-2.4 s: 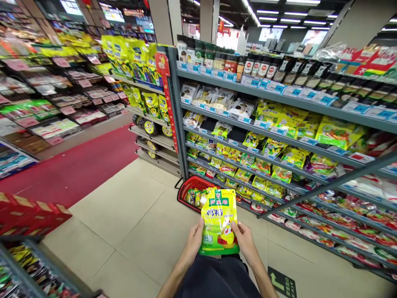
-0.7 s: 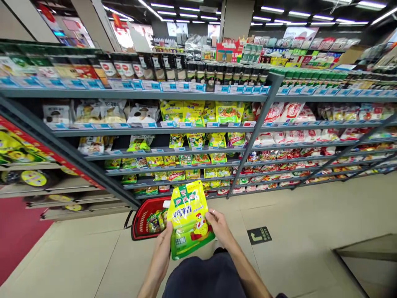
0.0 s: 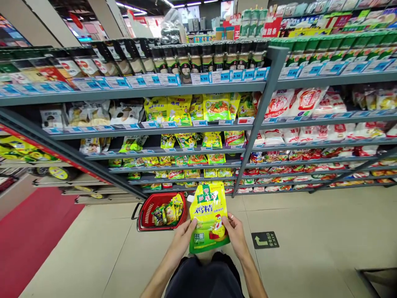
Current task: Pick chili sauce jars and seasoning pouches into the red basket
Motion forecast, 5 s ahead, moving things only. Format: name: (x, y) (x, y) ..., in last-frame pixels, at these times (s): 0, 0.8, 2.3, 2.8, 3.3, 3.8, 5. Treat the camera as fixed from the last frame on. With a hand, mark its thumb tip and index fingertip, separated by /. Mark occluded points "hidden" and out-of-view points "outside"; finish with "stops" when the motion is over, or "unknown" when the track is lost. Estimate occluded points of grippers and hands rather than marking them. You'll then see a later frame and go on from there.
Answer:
yellow spouted chicken seasoning pouch: (209, 217) (129, 211) (44, 230) (43, 224) (41, 223) (101, 180) (109, 199)
left hand: (200, 219)/(204, 220) (116, 220)/(125, 218) (15, 240)/(52, 237) (28, 225)/(53, 226) (29, 226)/(52, 226) (92, 183)/(99, 183) (103, 202)/(104, 207)
right hand: (223, 218)/(219, 216) (133, 220)/(144, 215) (55, 237)/(72, 234) (53, 224)/(71, 222) (47, 225)/(67, 219) (103, 183)/(111, 182) (115, 203)/(121, 202)

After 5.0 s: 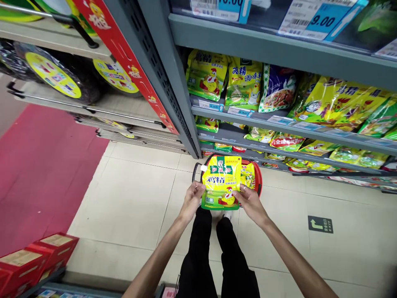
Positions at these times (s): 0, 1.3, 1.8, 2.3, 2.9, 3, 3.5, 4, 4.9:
yellow spouted chicken seasoning pouch: (221, 182) hidden hidden (208, 122) (207, 121) (207, 119) (207, 119) (209, 125) (209, 125)
left hand: (208, 184)/(203, 190) (203, 145)/(206, 135) (205, 169)/(209, 165) (211, 172)/(213, 170) (201, 135)/(202, 134) (202, 133)/(201, 134) (201, 134)/(200, 135) (204, 134)/(200, 131) unknown

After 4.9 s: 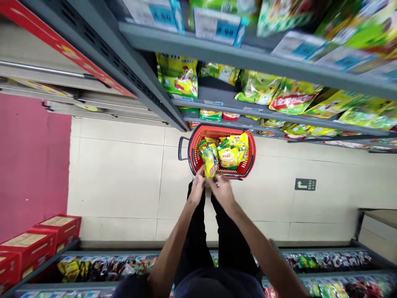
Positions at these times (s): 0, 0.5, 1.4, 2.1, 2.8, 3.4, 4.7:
green chicken seasoning pouch with red label: (210, 159) (230, 191) (288, 241) hidden hidden hidden hidden
right hand: (211, 178)/(210, 175) (251, 203)/(248, 194) (348, 287)/(303, 237) unknown

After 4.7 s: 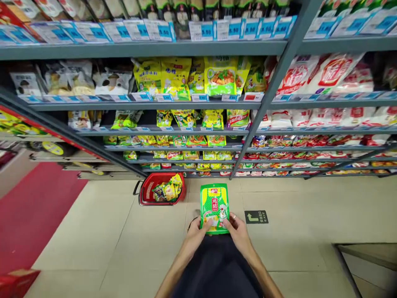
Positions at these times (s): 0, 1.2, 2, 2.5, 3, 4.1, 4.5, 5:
green chicken seasoning pouch with red label: (215, 208) (227, 215) (221, 214) (219, 213) (219, 214) (215, 211) (223, 200) (215, 208)
left hand: (212, 220)/(213, 216) (204, 231)/(204, 230) (222, 234)/(225, 239) (220, 232)/(222, 237) (217, 231)/(218, 236) (213, 226)/(215, 231) (220, 215)/(220, 211) (215, 225)/(216, 220)
right hand: (224, 220)/(221, 215) (240, 225)/(235, 221) (233, 225)/(228, 220) (231, 226)/(227, 219) (229, 226)/(226, 220) (226, 219)/(223, 215) (234, 208)/(232, 206) (228, 213)/(224, 211)

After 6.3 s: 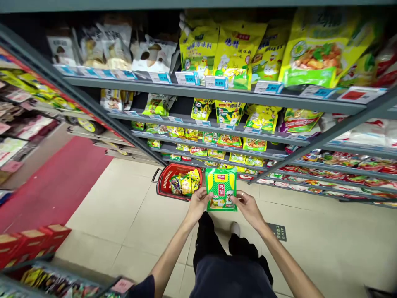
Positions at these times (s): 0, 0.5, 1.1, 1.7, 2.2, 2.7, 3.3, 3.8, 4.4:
green chicken seasoning pouch with red label: (221, 190) (208, 139) (211, 133) stops
left hand: (215, 192)/(214, 190) (202, 141)/(202, 137) (207, 135)/(204, 134) (206, 143)/(207, 142) (206, 142)/(207, 143) (206, 142)/(206, 143) (206, 140)/(206, 139) (210, 134)/(208, 130) (208, 134)/(208, 132)
right hand: (231, 197)/(228, 193) (212, 143)/(215, 142) (218, 135)/(217, 135) (215, 144)/(213, 143) (212, 143)/(211, 144) (215, 144)/(214, 144) (213, 141)/(213, 141) (214, 134)/(217, 131) (213, 135)/(218, 134)

